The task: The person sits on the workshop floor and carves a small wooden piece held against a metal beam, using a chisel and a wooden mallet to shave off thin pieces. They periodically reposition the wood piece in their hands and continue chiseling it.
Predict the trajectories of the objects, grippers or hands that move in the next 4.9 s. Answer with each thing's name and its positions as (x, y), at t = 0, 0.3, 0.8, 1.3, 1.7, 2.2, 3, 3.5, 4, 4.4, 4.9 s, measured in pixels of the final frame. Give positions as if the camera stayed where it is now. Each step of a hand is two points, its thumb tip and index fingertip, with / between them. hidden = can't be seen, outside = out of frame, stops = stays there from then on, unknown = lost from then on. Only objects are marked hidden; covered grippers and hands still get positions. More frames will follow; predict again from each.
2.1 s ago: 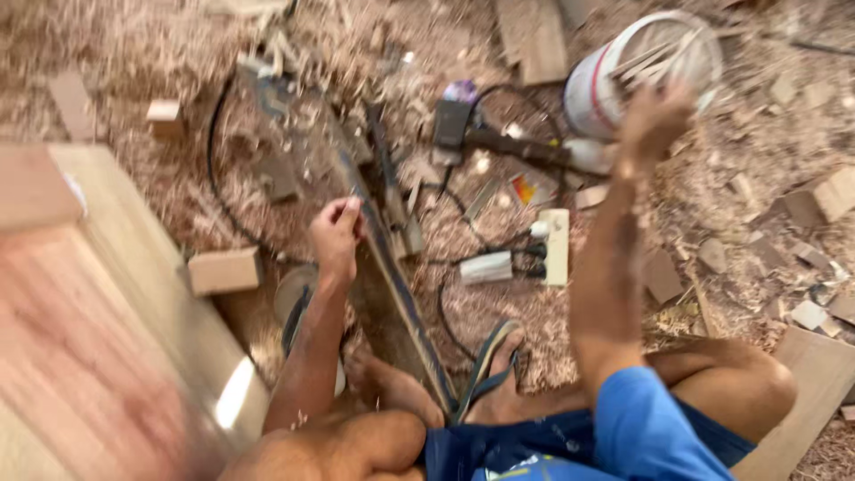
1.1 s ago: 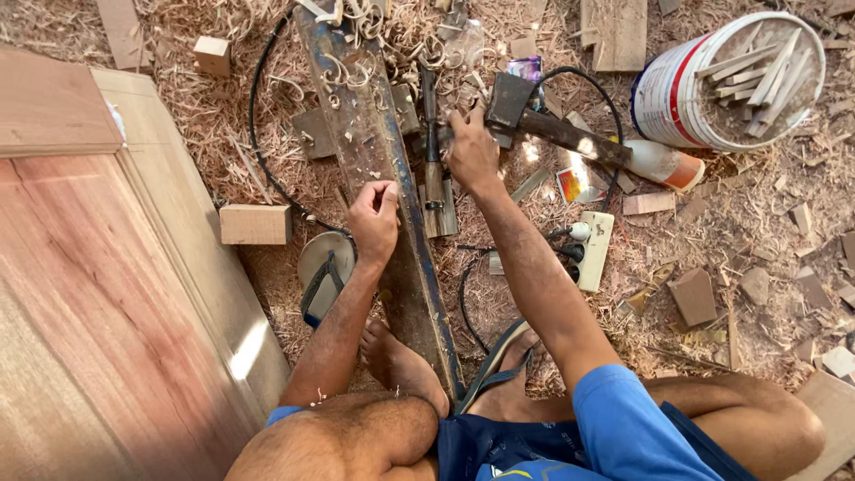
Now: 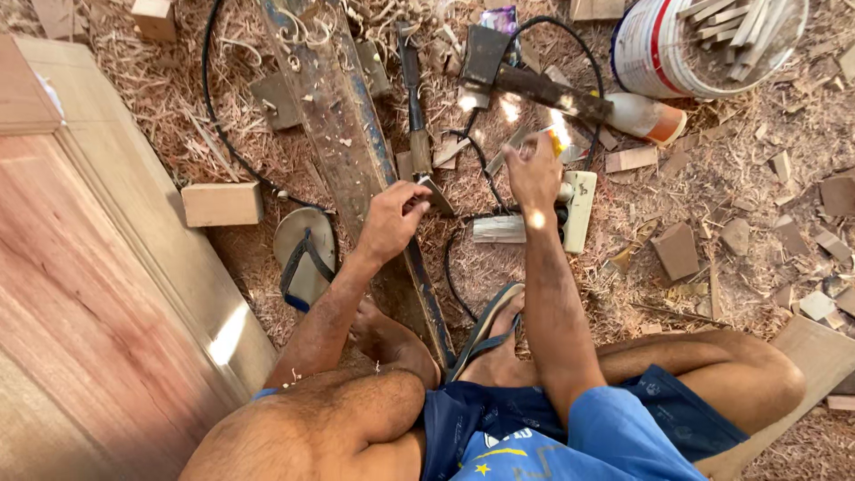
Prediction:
thin pale wooden stick: (505, 155) (497, 149) (432, 166) (319, 122) (313, 117) (330, 138) (330, 138) (316, 142) hidden hidden hidden
chisel with wooden handle: (414, 104) (414, 104) (414, 104) (393, 102) (386, 115) (323, 103) (116, 116) (177, 139) (47, 138) (166, 142) (133, 130)
small grey-brown wood offcut: (437, 195) (412, 190) stops
left hand: (424, 204)/(426, 193) (403, 193)/(403, 182) (414, 190)/(409, 174) (330, 129)/(320, 120) (333, 131)/(324, 119) (354, 142)/(345, 129) (352, 150)/(342, 135) (329, 145)/(326, 135) (329, 150)/(325, 139) (339, 137)/(328, 127) (340, 143)/(336, 132)
right hand: (505, 151)/(519, 147) (493, 154)/(509, 135) (436, 177)/(462, 137) (434, 156)/(407, 151) (418, 119)/(412, 111) (488, 64)/(506, 55) (381, 98)/(398, 93) (311, 100)/(316, 109) (274, 98)/(286, 95) (283, 87)/(292, 99) (290, 83)/(298, 97)

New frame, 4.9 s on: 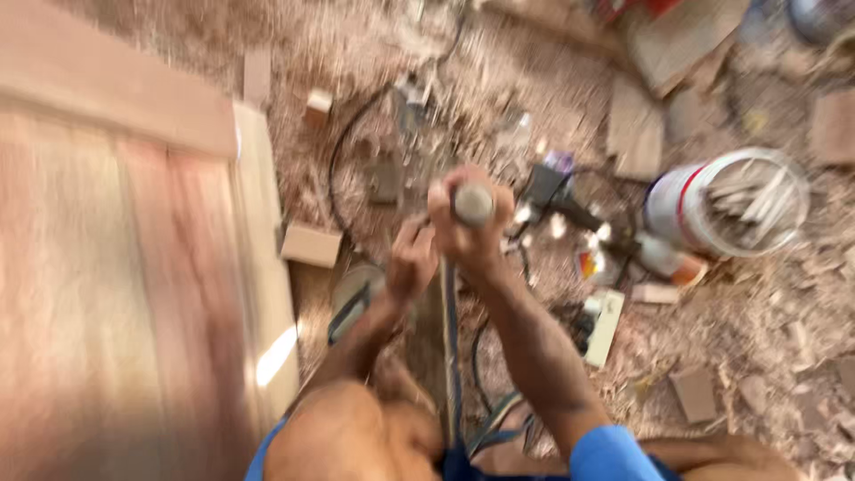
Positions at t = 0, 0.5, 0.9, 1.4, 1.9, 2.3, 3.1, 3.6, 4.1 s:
thin pale wooden stick: hidden hidden (416, 230) (413, 201) (377, 153) (427, 156) stops
chisel with wooden handle: (468, 206) (462, 210) (467, 225) (539, 246) (527, 239) (511, 239) (453, 238) (444, 246) (445, 236)
left hand: (433, 233)/(434, 225) (420, 238)/(425, 227) (421, 237)/(420, 225) (399, 221)/(396, 214) (380, 171)/(378, 172) (426, 184)/(424, 181) (424, 191)/(426, 185) (419, 197)/(422, 193) (421, 197)/(422, 196)
right hand: (440, 188)/(441, 197) (433, 195)/(435, 206) (457, 210)/(459, 215) (548, 255)/(550, 240) (517, 281)/(530, 262) (510, 267)/(512, 258) (460, 265)/(464, 241) (445, 272)/(453, 249) (448, 263)/(453, 240)

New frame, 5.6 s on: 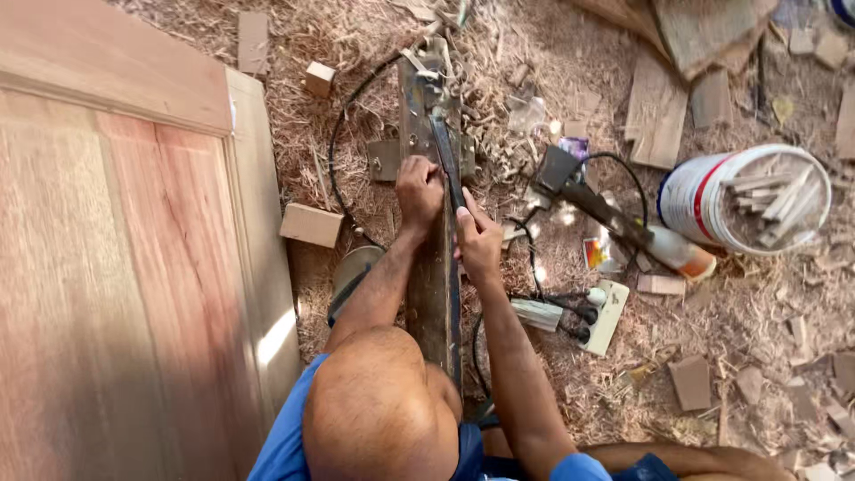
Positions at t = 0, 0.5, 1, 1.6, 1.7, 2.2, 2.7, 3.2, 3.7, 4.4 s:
chisel with wooden handle: (454, 187) (452, 206) (453, 173) (453, 192) (452, 191) (451, 218) (449, 218) (445, 181) (460, 181) (455, 200)
right hand: (463, 221)/(466, 201) (461, 218)/(463, 200) (468, 208)/(468, 189) (456, 217)/(468, 191) (455, 215)/(467, 188) (452, 250)/(465, 221) (449, 235)/(461, 207) (448, 220)/(462, 191) (463, 209)/(470, 186) (459, 226)/(468, 203)

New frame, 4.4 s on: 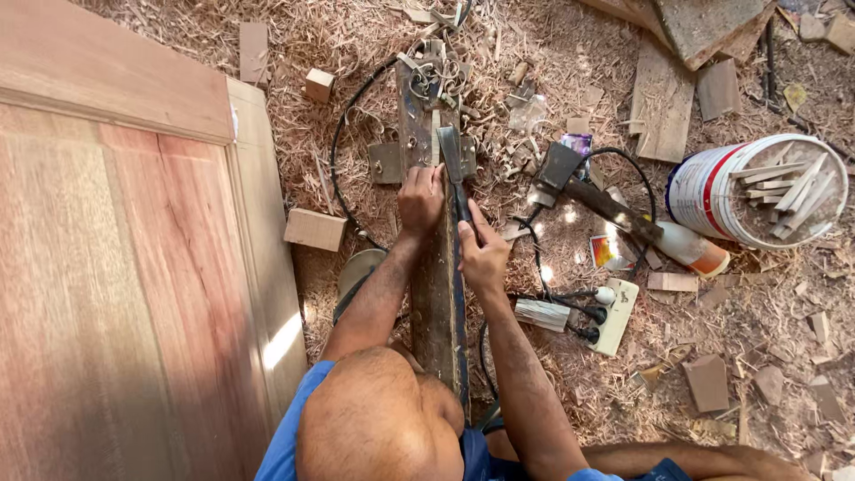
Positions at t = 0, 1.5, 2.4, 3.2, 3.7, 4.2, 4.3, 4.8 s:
chisel with wooden handle: (460, 200) (452, 227) (451, 208) (485, 201) (455, 195) (455, 236) (454, 224) (453, 206)
right hand: (464, 227)/(473, 203) (455, 241)/(462, 215) (458, 230)/(462, 207) (483, 231)/(493, 207) (458, 220)/(468, 193) (456, 259)/(467, 232) (456, 248)/(467, 222) (457, 239)/(469, 213)

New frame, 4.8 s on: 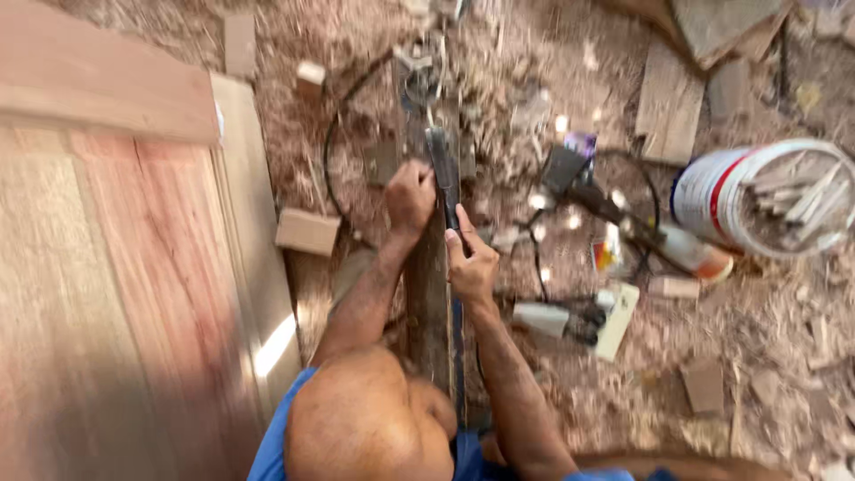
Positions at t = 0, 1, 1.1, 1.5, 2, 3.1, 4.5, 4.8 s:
chisel with wooden handle: (449, 204) (446, 180) (453, 205) (467, 197) (451, 195) (453, 232) (457, 232) (455, 221)
right hand: (453, 238)/(465, 211) (457, 223)/(465, 195) (458, 228)/(467, 201) (468, 220)/(473, 195) (454, 220)/(464, 193) (452, 260)/(466, 234) (458, 255)/(471, 227) (458, 247)/(469, 219)

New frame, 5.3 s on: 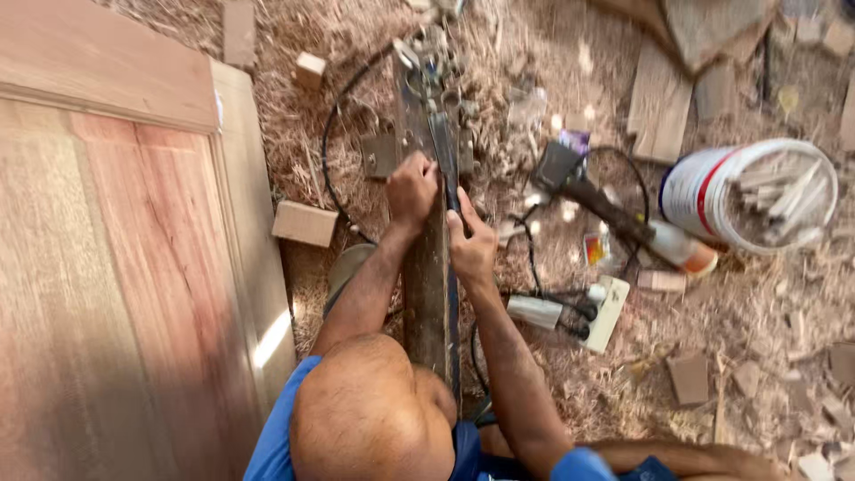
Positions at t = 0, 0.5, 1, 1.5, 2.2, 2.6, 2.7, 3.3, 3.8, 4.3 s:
chisel with wooden handle: (450, 187) (450, 207) (443, 171) (446, 187) (448, 198) (450, 218) (450, 228) (450, 206) (447, 187) (466, 182)
right hand: (456, 225)/(468, 197) (452, 222)/(461, 196) (451, 209)/(461, 184) (448, 212)/(458, 185) (450, 231)/(461, 207) (453, 253)/(465, 227) (452, 245)/(464, 217) (454, 230)/(464, 204) (451, 218)/(459, 193) (471, 206)/(476, 184)

